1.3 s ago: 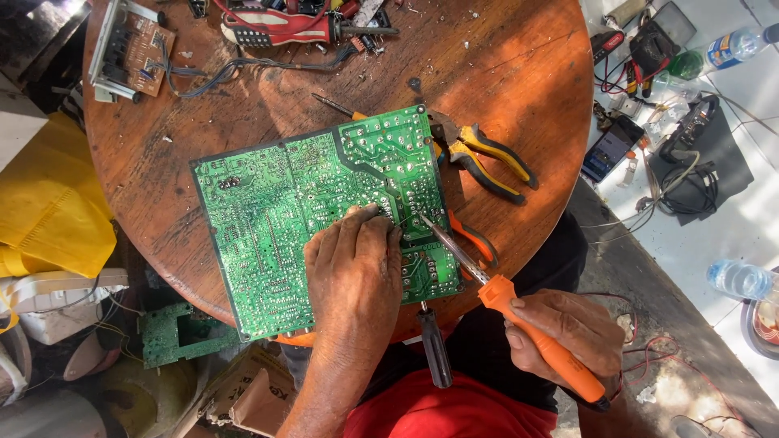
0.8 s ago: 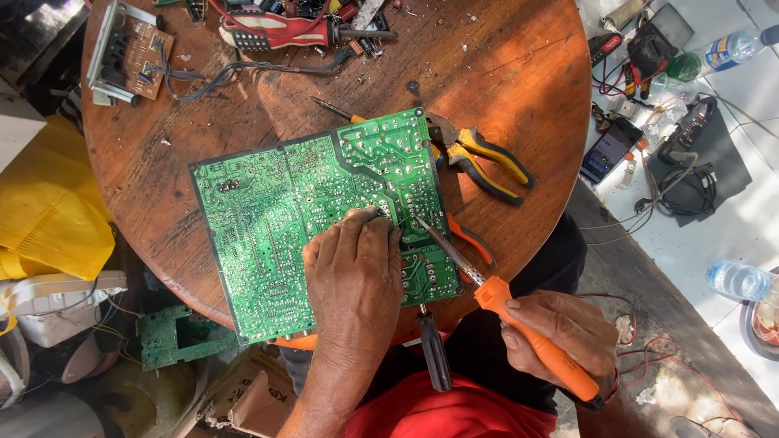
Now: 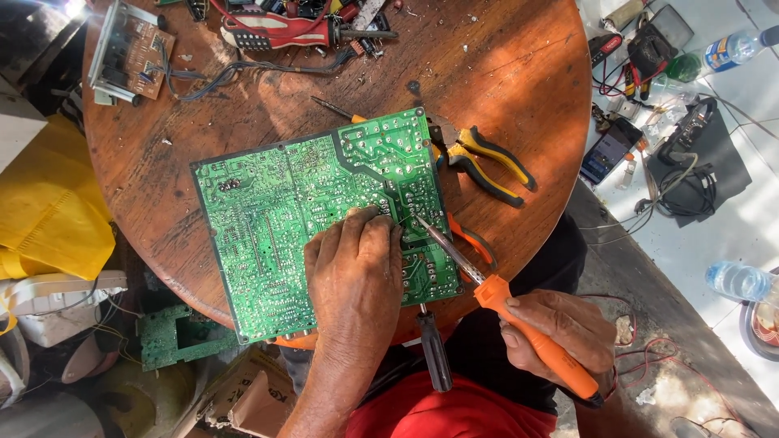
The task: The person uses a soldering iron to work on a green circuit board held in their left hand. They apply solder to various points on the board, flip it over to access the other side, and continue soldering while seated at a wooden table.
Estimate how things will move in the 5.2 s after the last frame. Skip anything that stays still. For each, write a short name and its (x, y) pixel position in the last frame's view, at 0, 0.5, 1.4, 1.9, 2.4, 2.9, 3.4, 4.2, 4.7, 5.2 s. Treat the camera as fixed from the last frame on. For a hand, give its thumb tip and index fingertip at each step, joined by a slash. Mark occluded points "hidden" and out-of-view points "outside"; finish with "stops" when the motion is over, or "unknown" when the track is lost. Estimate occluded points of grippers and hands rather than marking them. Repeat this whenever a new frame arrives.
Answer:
orange-handled soldering iron: (508, 308) (508, 309) (509, 309) (508, 308) (511, 310) (502, 313) (489, 312) (491, 305) stops
left hand: (393, 233)/(386, 227) (397, 230)/(386, 220) (395, 232)/(388, 224) (394, 230)/(388, 223) (393, 232)/(384, 227) (374, 237)/(367, 224) stops
right hand: (506, 328)/(515, 303) (508, 329)/(517, 305) (505, 331)/(514, 305) (507, 329)/(516, 306) (511, 330)/(516, 305) (501, 337)/(509, 309) (489, 333)/(495, 307) (495, 327)/(499, 300) stops

